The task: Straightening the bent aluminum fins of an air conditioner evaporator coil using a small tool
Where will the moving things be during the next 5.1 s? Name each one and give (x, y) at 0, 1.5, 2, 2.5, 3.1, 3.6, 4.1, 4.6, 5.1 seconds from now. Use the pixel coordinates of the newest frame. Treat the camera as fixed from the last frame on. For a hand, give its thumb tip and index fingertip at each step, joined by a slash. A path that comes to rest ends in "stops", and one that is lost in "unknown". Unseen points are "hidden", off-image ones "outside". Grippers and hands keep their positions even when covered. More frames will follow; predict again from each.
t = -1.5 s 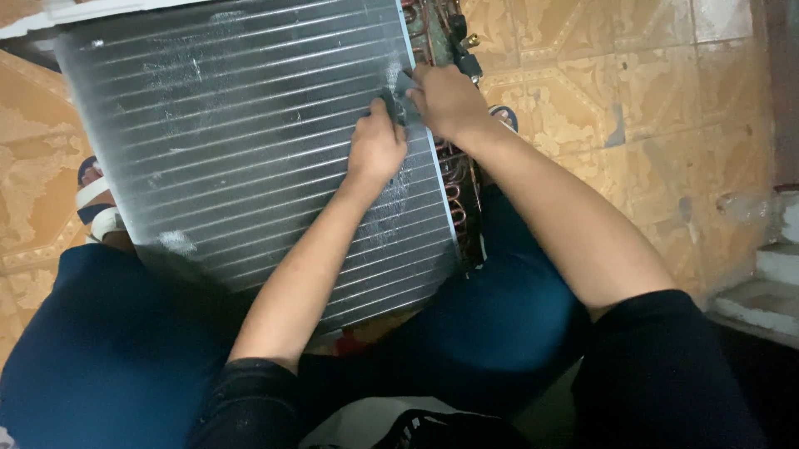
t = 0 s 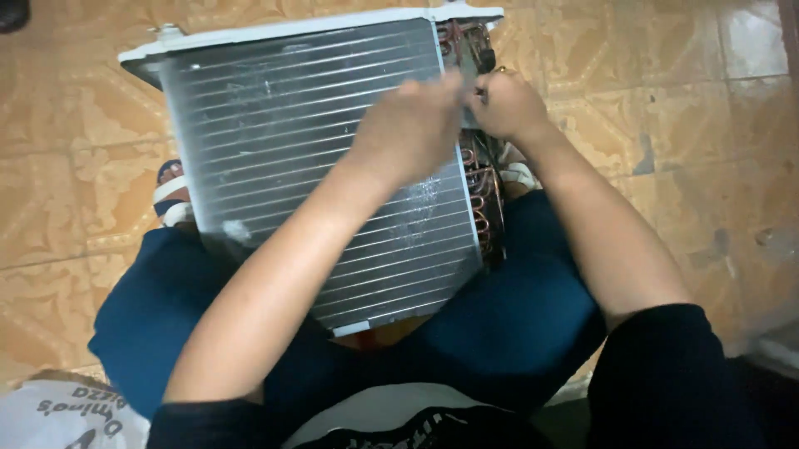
flat gray metal strip tool: (466, 69) hidden (364, 197) (352, 165) (355, 162) (362, 159) stops
flat gray metal strip tool: (469, 115) (344, 237) (412, 168) (399, 156) (388, 156) stops
left hand: (446, 104)/(449, 99) (418, 288)/(409, 278) (343, 226)/(351, 220) (334, 196)/(341, 177) (340, 189)/(343, 180) (346, 190)/(348, 177) stops
right hand: (473, 99)/(482, 103) (369, 260)/(358, 234) (424, 180)/(415, 156) (429, 173)/(428, 176) (414, 175)/(416, 170) (410, 176)/(415, 179) (408, 174)/(413, 174) (410, 171)/(413, 172) (418, 177)/(417, 175)

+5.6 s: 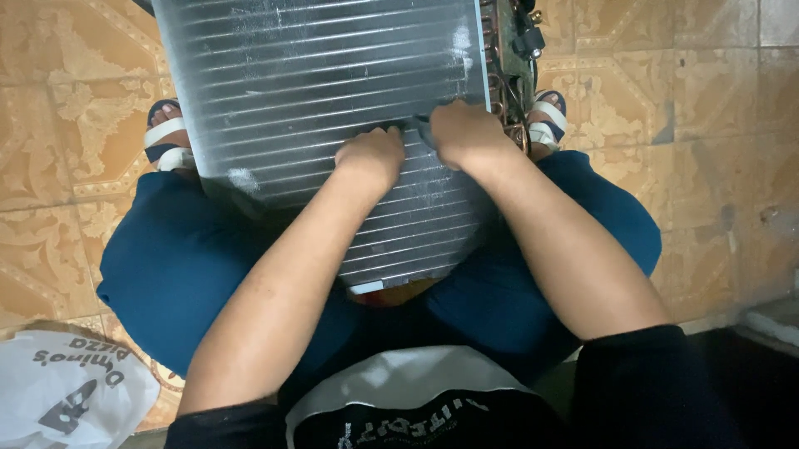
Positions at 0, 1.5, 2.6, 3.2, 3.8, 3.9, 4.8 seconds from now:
flat gray metal strip tool: (424, 131) (419, 126) (422, 119) stops
left hand: (377, 158)/(385, 139) (375, 152)/(379, 145) (375, 151)/(382, 134) stops
right hand: (456, 149)/(456, 150) (453, 144)/(452, 147) (452, 129)/(450, 139) (450, 134)/(450, 141) (448, 130)/(446, 140) (449, 128)/(446, 138) (447, 118)/(448, 132)

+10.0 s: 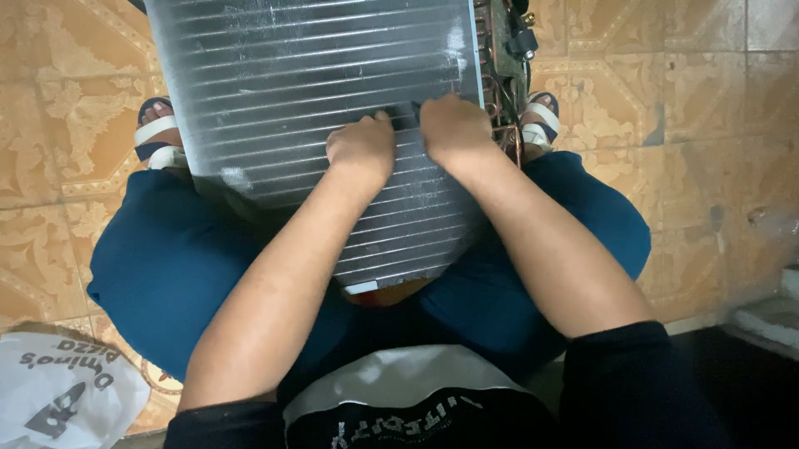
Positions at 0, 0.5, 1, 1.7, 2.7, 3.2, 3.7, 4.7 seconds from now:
flat gray metal strip tool: (395, 116) (378, 106) (386, 109) (386, 108) (407, 37) (419, 26) (419, 23) (436, 29)
flat gray metal strip tool: (416, 112) (415, 110) (414, 105) (415, 104) (453, 24) (487, 16) (481, 9) (518, 5)
left hand: (367, 145)/(375, 126) (353, 141)/(361, 117) (364, 138)/(370, 112) (361, 143)/(368, 110) (416, 65)/(409, 36) (417, 36)/(421, 18) (407, 33)/(417, 24) (416, 49)/(429, 47)
right hand: (444, 128)/(443, 138) (439, 123)/(439, 134) (436, 117)/(437, 129) (428, 117)/(436, 131) (465, 9)/(455, 15) outside outside/(491, 2) outside

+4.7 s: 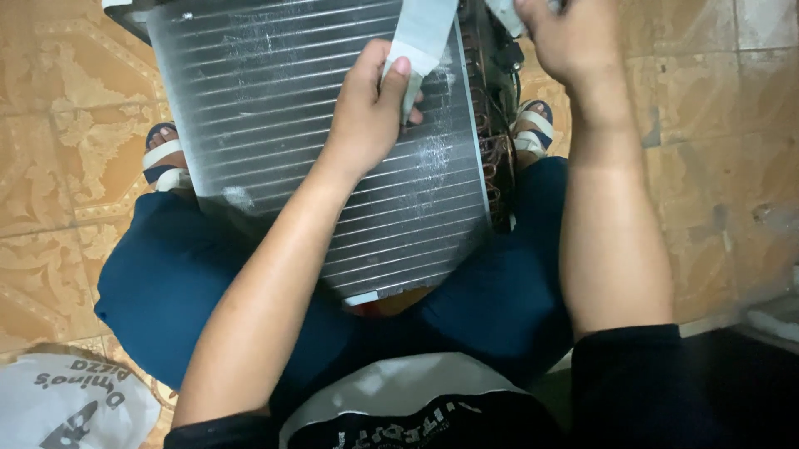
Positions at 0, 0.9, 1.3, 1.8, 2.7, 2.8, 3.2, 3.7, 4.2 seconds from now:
flat gray metal strip tool: (421, 41) (429, 100) (436, 106) (436, 110) (439, 110) (440, 110) (444, 108) (450, 108) (451, 108)
flat gray metal strip tool: (504, 14) (479, 89) (476, 86) (472, 91) (472, 91) (472, 91) (469, 92) (470, 82) (470, 92)
left hand: (402, 62)/(416, 59) (422, 118)/(423, 109) (427, 122)/(427, 115) (426, 126)/(426, 123) (430, 124)/(436, 122) (429, 126)/(436, 119) (435, 124)/(437, 112) (450, 122)/(445, 109) (446, 126)/(443, 112)
right hand: (527, 4)/outside (494, 92)/(506, 91) (491, 90)/(502, 92) (488, 92)/(500, 90) (488, 92)/(500, 91) (488, 94)/(500, 94) (486, 94)/(497, 91) (485, 86)/(494, 85) (488, 94)/(495, 87)

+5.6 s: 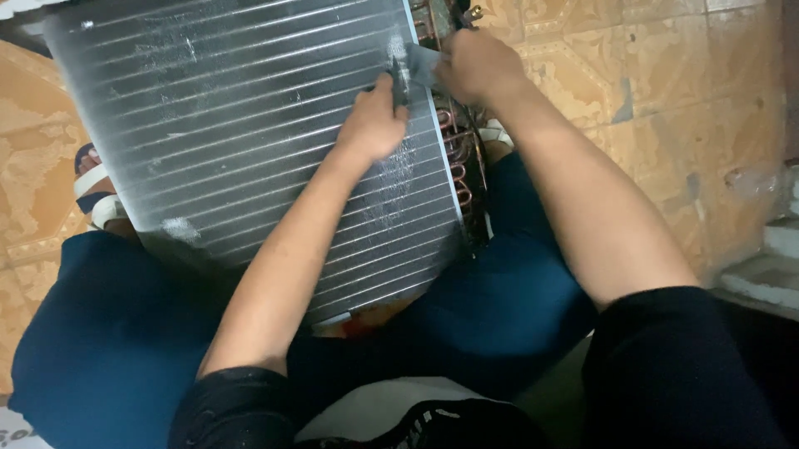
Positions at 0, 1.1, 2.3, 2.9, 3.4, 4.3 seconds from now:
right hand: (445, 70)/(454, 67) (438, 74)/(445, 67) (443, 71)/(432, 65) (435, 73)/(429, 67) (440, 64)/(434, 58) (437, 73)/(428, 62)

